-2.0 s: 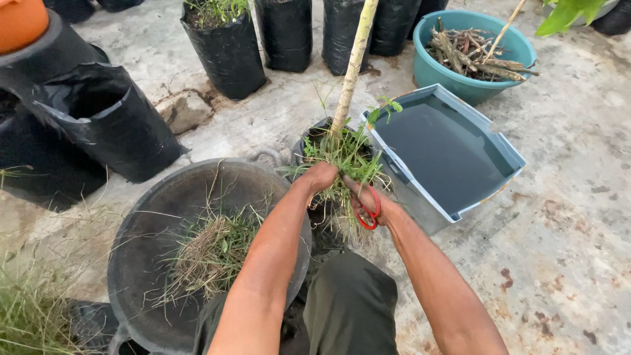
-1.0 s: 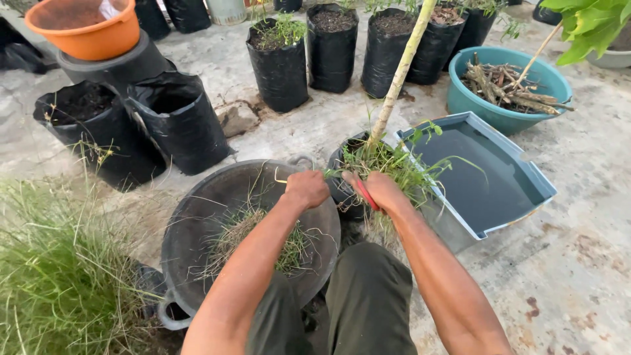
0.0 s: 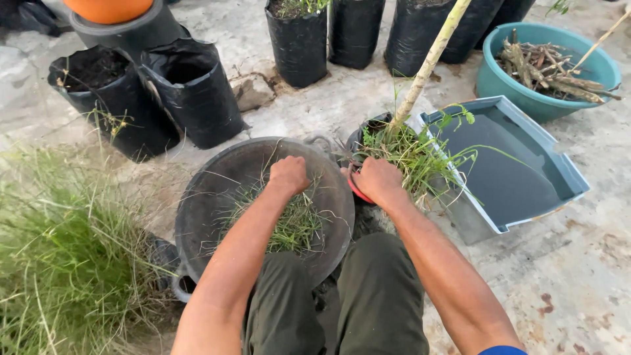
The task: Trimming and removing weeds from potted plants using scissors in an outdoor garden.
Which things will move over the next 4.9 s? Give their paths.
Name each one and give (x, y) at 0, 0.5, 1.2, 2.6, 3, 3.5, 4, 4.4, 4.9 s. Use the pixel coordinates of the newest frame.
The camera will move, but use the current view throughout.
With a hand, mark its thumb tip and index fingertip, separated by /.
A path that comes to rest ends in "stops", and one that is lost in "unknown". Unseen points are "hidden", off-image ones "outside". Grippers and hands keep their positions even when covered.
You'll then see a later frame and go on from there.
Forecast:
red-handled scissors: (354, 179) (399, 149) (416, 147) (398, 177) (387, 177) (388, 171) (391, 173) (396, 169) (413, 169)
small tuft of weeds: hidden hidden hidden (371, 154) (372, 154) (373, 151) (371, 149) (357, 147) (317, 155)
left hand: (301, 180)/(297, 174) (376, 140)/(382, 120) (387, 148)/(391, 130) (367, 150)/(363, 151) (373, 147)/(368, 153) (375, 144)/(369, 155) (369, 140)/(366, 149) (351, 138)/(347, 144) (326, 142)/(315, 141)
right hand: (342, 171)/(371, 176) (398, 150)/(417, 155) (421, 152)/(432, 155) (389, 162)/(394, 183) (386, 151)/(381, 178) (386, 145)/(384, 166) (390, 146)/(384, 174) (387, 146)/(391, 168) (405, 142)/(405, 166)

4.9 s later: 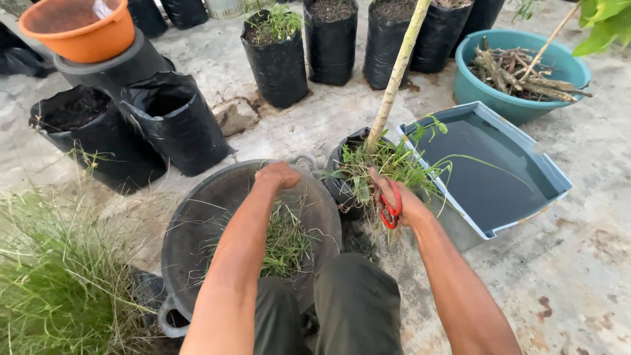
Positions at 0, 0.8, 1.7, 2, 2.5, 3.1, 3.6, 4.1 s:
red-handled scissors: (385, 199) (423, 209) (462, 212) (443, 219) (416, 215) (420, 235) (400, 228) (408, 222)
left hand: (297, 174)/(288, 172) (364, 184)/(356, 182) (393, 200)/(417, 188) (387, 188)/(401, 172) (388, 205)/(387, 193) (384, 192)/(380, 193) (383, 186)/(383, 191) (393, 193)/(392, 198)
right hand: (373, 172)/(378, 195) (408, 185)/(412, 208) (450, 205)/(469, 224) (440, 219)/(460, 226) (417, 220)/(432, 225) (403, 218)/(417, 246) (395, 201)/(392, 230) (397, 193)/(403, 218)

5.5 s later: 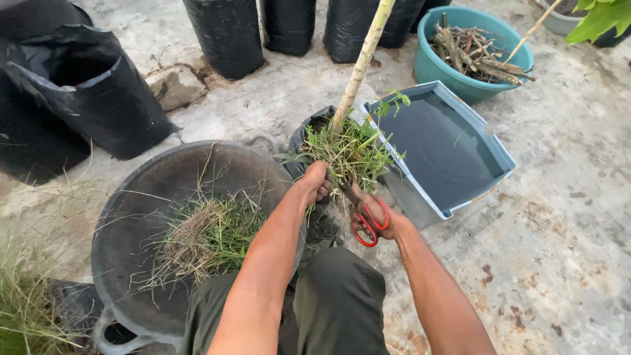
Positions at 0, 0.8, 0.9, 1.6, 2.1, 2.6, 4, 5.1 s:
red-handled scissors: (366, 215) (354, 193) (357, 189) (359, 174) (377, 154) (419, 148) (413, 159) (391, 164)
small tuft of weeds: (326, 184) (327, 173) (330, 174) (220, 187) hidden hidden hidden hidden
handful of leafy weed stems: (389, 106) (389, 106) (389, 106) (389, 106) (389, 106) (395, 91) (362, 127) (366, 115)
left hand: (327, 169)/(325, 175) (329, 155)/(330, 167) (332, 156)/(330, 168) (233, 193)/(216, 165) (301, 166)/(296, 154) (386, 136)/(390, 120) (379, 142)/(372, 137) (373, 136)/(371, 133)
right hand: (355, 185)/(363, 218) (342, 180)/(366, 196) (349, 178)/(370, 195) (355, 178)/(380, 178) (375, 158)/(398, 157) (414, 153)/(438, 156) (408, 165)/(428, 168) (395, 167)/(407, 159)

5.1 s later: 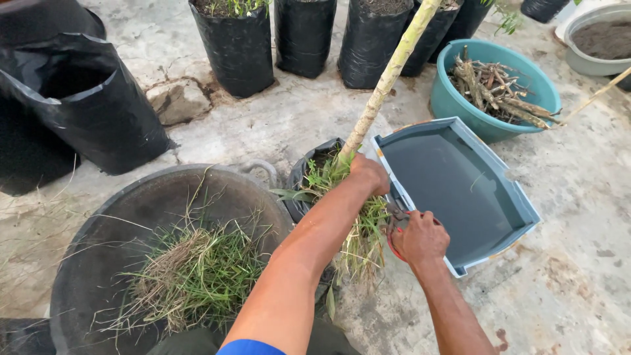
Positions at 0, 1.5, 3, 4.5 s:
red-handled scissors: (396, 223) (384, 219) (240, 273) (386, 237)
handful of leafy weed stems: (371, 170) (213, 126) (163, 301) hidden
left hand: (377, 189)/(376, 183) (228, 118)/(226, 117) (187, 272)/(179, 255) (376, 238)/(368, 242)
right hand: (400, 227)/(415, 218) (374, 224)/(409, 227) (228, 270)/(265, 255) (382, 241)/(405, 237)

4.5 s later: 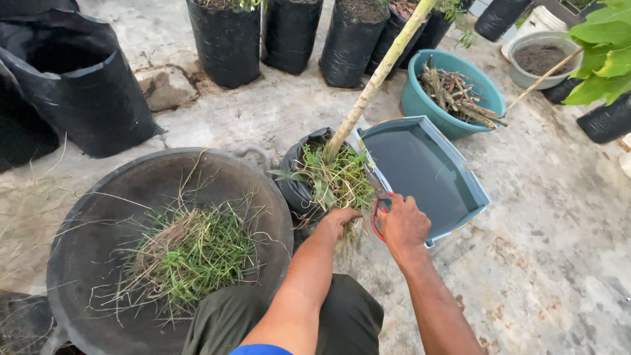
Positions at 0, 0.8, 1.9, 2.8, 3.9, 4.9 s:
red-handled scissors: (379, 202) (376, 205) (362, 203) (365, 183) (315, 194) (377, 181)
handful of dry grass weeds: (350, 227) (342, 202) (365, 165) (280, 147) hidden hidden
left hand: (363, 214)/(355, 218) (353, 196)/(349, 202) (358, 177)/(353, 170) (280, 150)/(274, 149) (258, 208)/(249, 200) (358, 196)/(334, 205)
right hand: (376, 206)/(395, 202) (373, 207)/(392, 205) (351, 201)/(384, 188) (362, 182)/(387, 182) (308, 199)/(339, 193) (371, 188)/(392, 186)

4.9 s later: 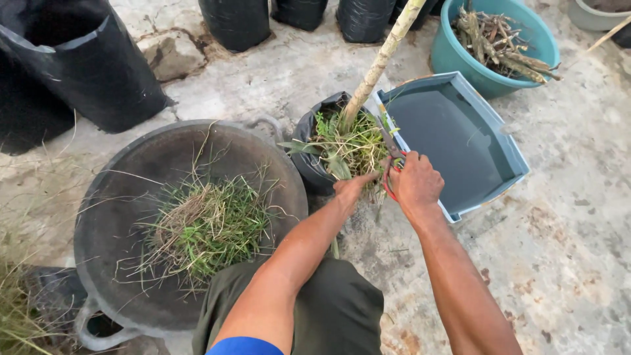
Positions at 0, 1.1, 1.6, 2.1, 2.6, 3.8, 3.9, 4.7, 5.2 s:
red-handled scissors: (392, 158) (419, 186) (390, 187) (391, 183) (378, 168) (384, 155) (380, 151) (259, 200) (249, 200)
handful of short green weeds: hidden (379, 161) (380, 126) (377, 110) (386, 113) (353, 94) (341, 92) (212, 208) (204, 235)
left hand: (373, 174)/(347, 183) (376, 160)/(380, 160) (373, 135)/(372, 131) (373, 126)/(369, 121) (384, 127)/(384, 126) (355, 99)/(357, 93) (346, 94)/(346, 90) (210, 204)/(208, 207) (214, 232)/(189, 204)
right hand: (385, 166)/(410, 163) (412, 188)/(434, 193) (375, 187)/(409, 182) (376, 186)/(414, 177) (368, 165)/(397, 157) (377, 161)/(403, 154) (379, 155)/(399, 151) (258, 194)/(279, 186) (242, 207)/(272, 196)

